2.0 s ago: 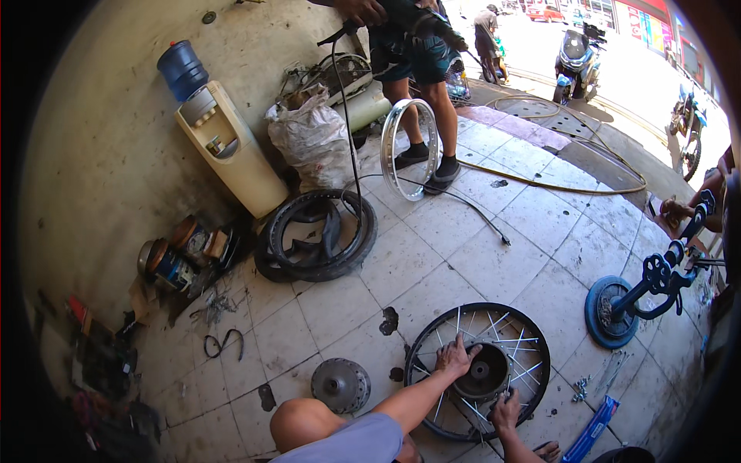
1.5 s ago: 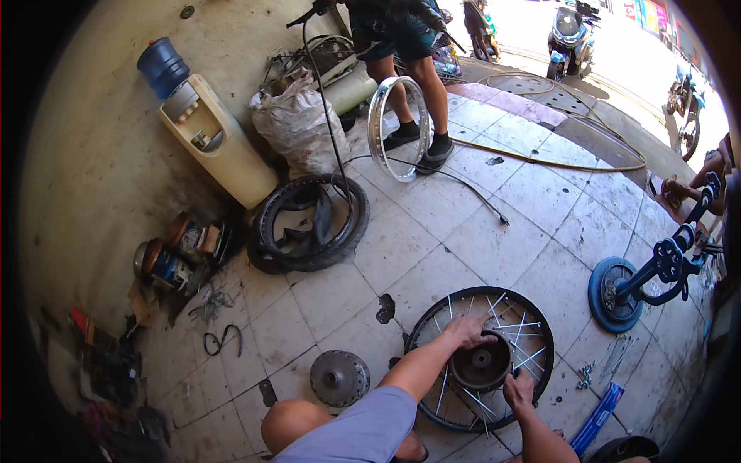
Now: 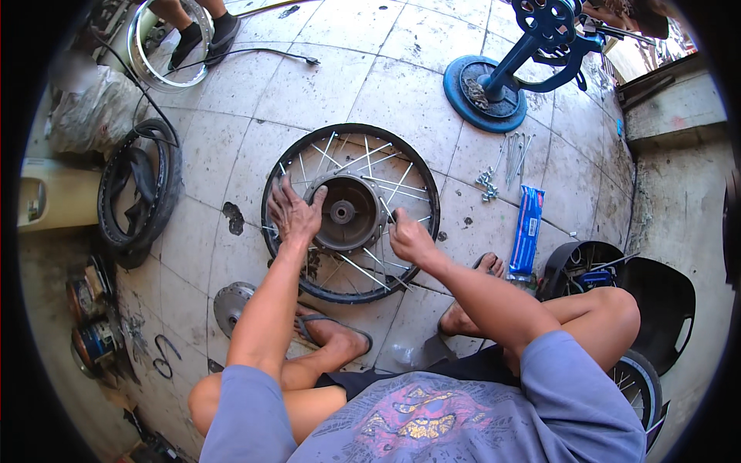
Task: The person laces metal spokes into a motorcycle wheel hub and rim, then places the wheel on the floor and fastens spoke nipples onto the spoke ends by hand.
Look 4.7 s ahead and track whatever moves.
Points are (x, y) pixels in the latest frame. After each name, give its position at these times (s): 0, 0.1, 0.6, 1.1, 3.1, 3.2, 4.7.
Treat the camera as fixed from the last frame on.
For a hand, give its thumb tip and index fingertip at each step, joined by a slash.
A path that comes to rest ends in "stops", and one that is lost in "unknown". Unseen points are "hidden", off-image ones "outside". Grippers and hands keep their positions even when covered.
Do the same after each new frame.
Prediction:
black-rimmed spoked motorcycle wheel with hub: (348, 213) (348, 214) (347, 211) (345, 214) (338, 220) (338, 219) (329, 229)
left hand: (321, 187)/(288, 176) (328, 182)/(295, 160) (342, 179)/(311, 180) (322, 194)/(282, 182) (315, 196)/(282, 199) (320, 193)/(280, 186) (347, 211)/(326, 179)
right hand: (389, 228)/(396, 217) (393, 221)/(396, 216) (383, 206)/(395, 207) (379, 234)/(384, 224) (380, 220)/(387, 212) (384, 229)/(388, 221) (536, 174)/(537, 168)

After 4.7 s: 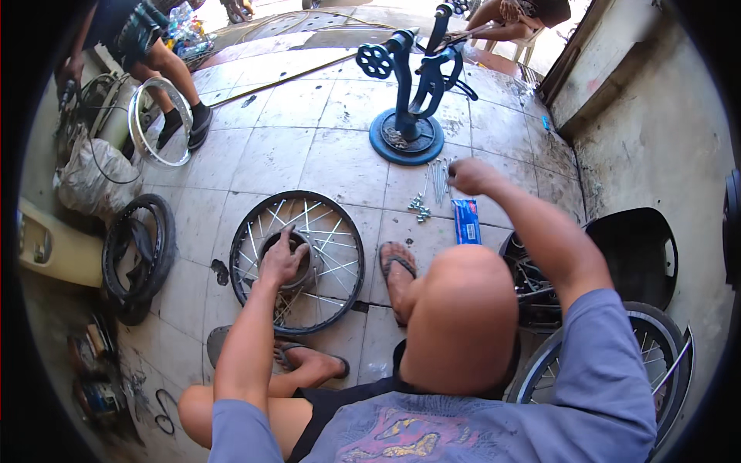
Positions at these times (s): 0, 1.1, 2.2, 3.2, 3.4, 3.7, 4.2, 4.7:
small silver spoke nipple: hidden (395, 224) (363, 246) hidden hidden hidden hidden hidden
left hand: (306, 244)/(289, 224) (346, 248)/(349, 246) (347, 248)/(348, 245) (351, 250)/(343, 247) (352, 251)/(345, 247) (348, 250)/(342, 246) (358, 249)/(351, 248) (358, 247)/(352, 247)
right hand: (452, 181)/(455, 177) (396, 235)/(397, 231) (364, 251)/(361, 247) (364, 253)/(362, 229) (365, 253)/(363, 231) (359, 257)/(359, 230) (365, 256)/(366, 235) (367, 256)/(367, 237)

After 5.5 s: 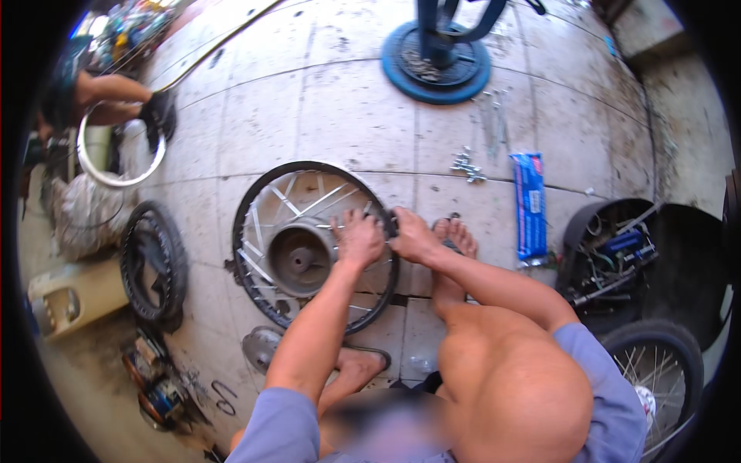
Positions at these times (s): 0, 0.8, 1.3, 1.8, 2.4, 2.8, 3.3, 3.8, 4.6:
small silver spoke nipple: hidden hidden hidden (388, 197) (379, 168) (383, 190) (387, 202) hidden hidden
left hand: (382, 230)/(374, 222) (388, 248)/(383, 236) (369, 208)/(369, 199) (371, 212)/(370, 203) (372, 215)/(368, 206) (370, 216)/(370, 205) (370, 212)/(369, 204) (373, 211)/(366, 206) (374, 210)/(365, 209)
right hand: (397, 235)/(395, 215) (438, 180)/(438, 173) (451, 171)/(451, 171) (387, 203)/(389, 200) (389, 168)/(379, 164) (385, 197)/(379, 191) (388, 207)/(384, 202) (390, 210)/(387, 199) (388, 213)/(392, 199)

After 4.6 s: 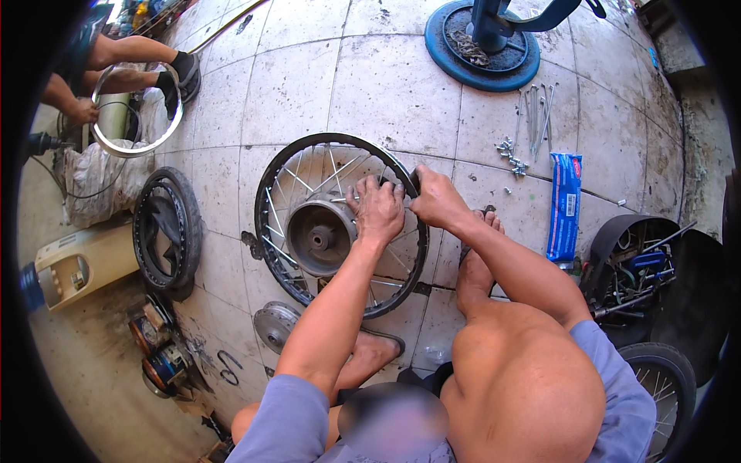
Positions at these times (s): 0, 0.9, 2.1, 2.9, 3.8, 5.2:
small silver spoke nipple: (507, 190) (507, 190) (497, 186) (391, 148) hidden hidden
left hand: (399, 193)/(390, 191) (403, 194)/(395, 193) (380, 173)/(376, 165) (379, 172)/(378, 164) (386, 176)/(376, 170) (399, 196)/(389, 185)
right hand: (414, 197)/(420, 183) (413, 196)/(421, 183) (489, 191)/(492, 185) (397, 163)/(392, 159) (401, 177)/(384, 137) (413, 193)/(414, 179)

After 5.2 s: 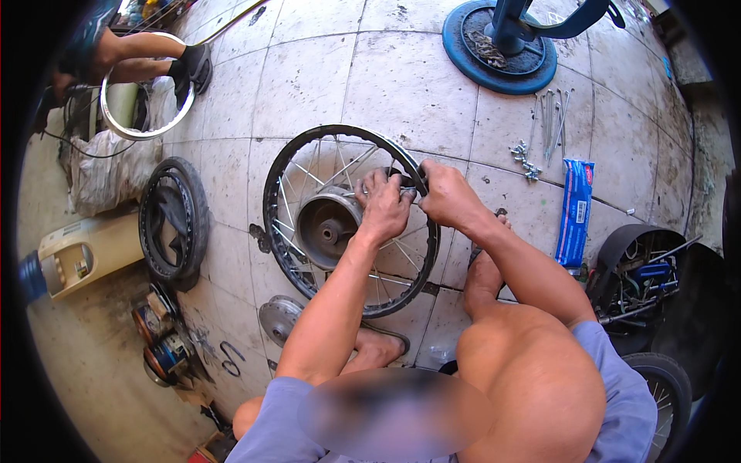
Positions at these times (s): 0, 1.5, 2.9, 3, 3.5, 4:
left hand: (410, 195)/(401, 184) (410, 207)/(409, 191) (416, 244)/(420, 239) stops
right hand: (425, 192)/(426, 179) (420, 207)/(438, 199) (442, 252)/(444, 246) (442, 248)/(444, 240) (440, 243)/(441, 247) (439, 246)/(436, 254)

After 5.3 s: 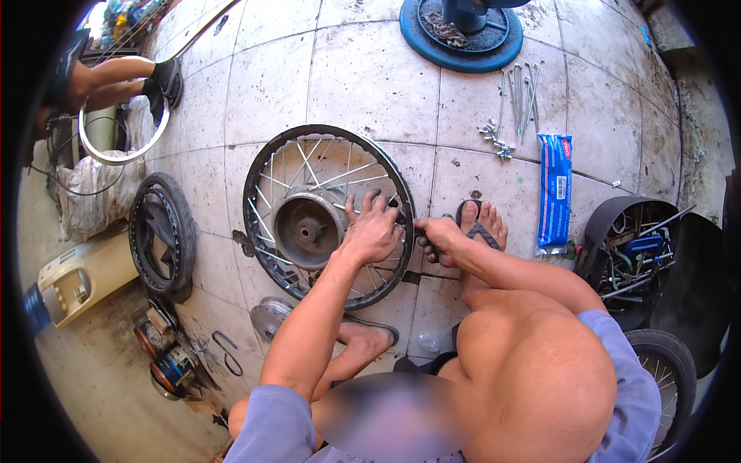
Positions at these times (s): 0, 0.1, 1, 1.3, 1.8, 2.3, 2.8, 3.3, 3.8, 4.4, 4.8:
small silver spoke nipple: hidden hidden hidden hidden (474, 147) (421, 207) (425, 225) (417, 166) (399, 162) hidden hidden
left hand: (399, 232)/(393, 216) (399, 231)/(392, 219) (403, 229)/(394, 223) (401, 231)/(392, 224) (401, 236)/(394, 228) (392, 260)/(391, 248) (391, 261)/(389, 251) (373, 170)/(374, 158) (383, 175)/(382, 167) (386, 173)/(375, 169) (380, 177)/(368, 170)
right hand: (414, 224)/(419, 234) (415, 223)/(419, 234) (474, 164)/(479, 155) (483, 147)/(493, 136) (469, 150)/(474, 152) (425, 201)/(415, 202) (424, 214)/(418, 218) (420, 164)/(417, 166) (400, 163)/(399, 158) (401, 175)/(395, 159) (394, 178)/(398, 163)

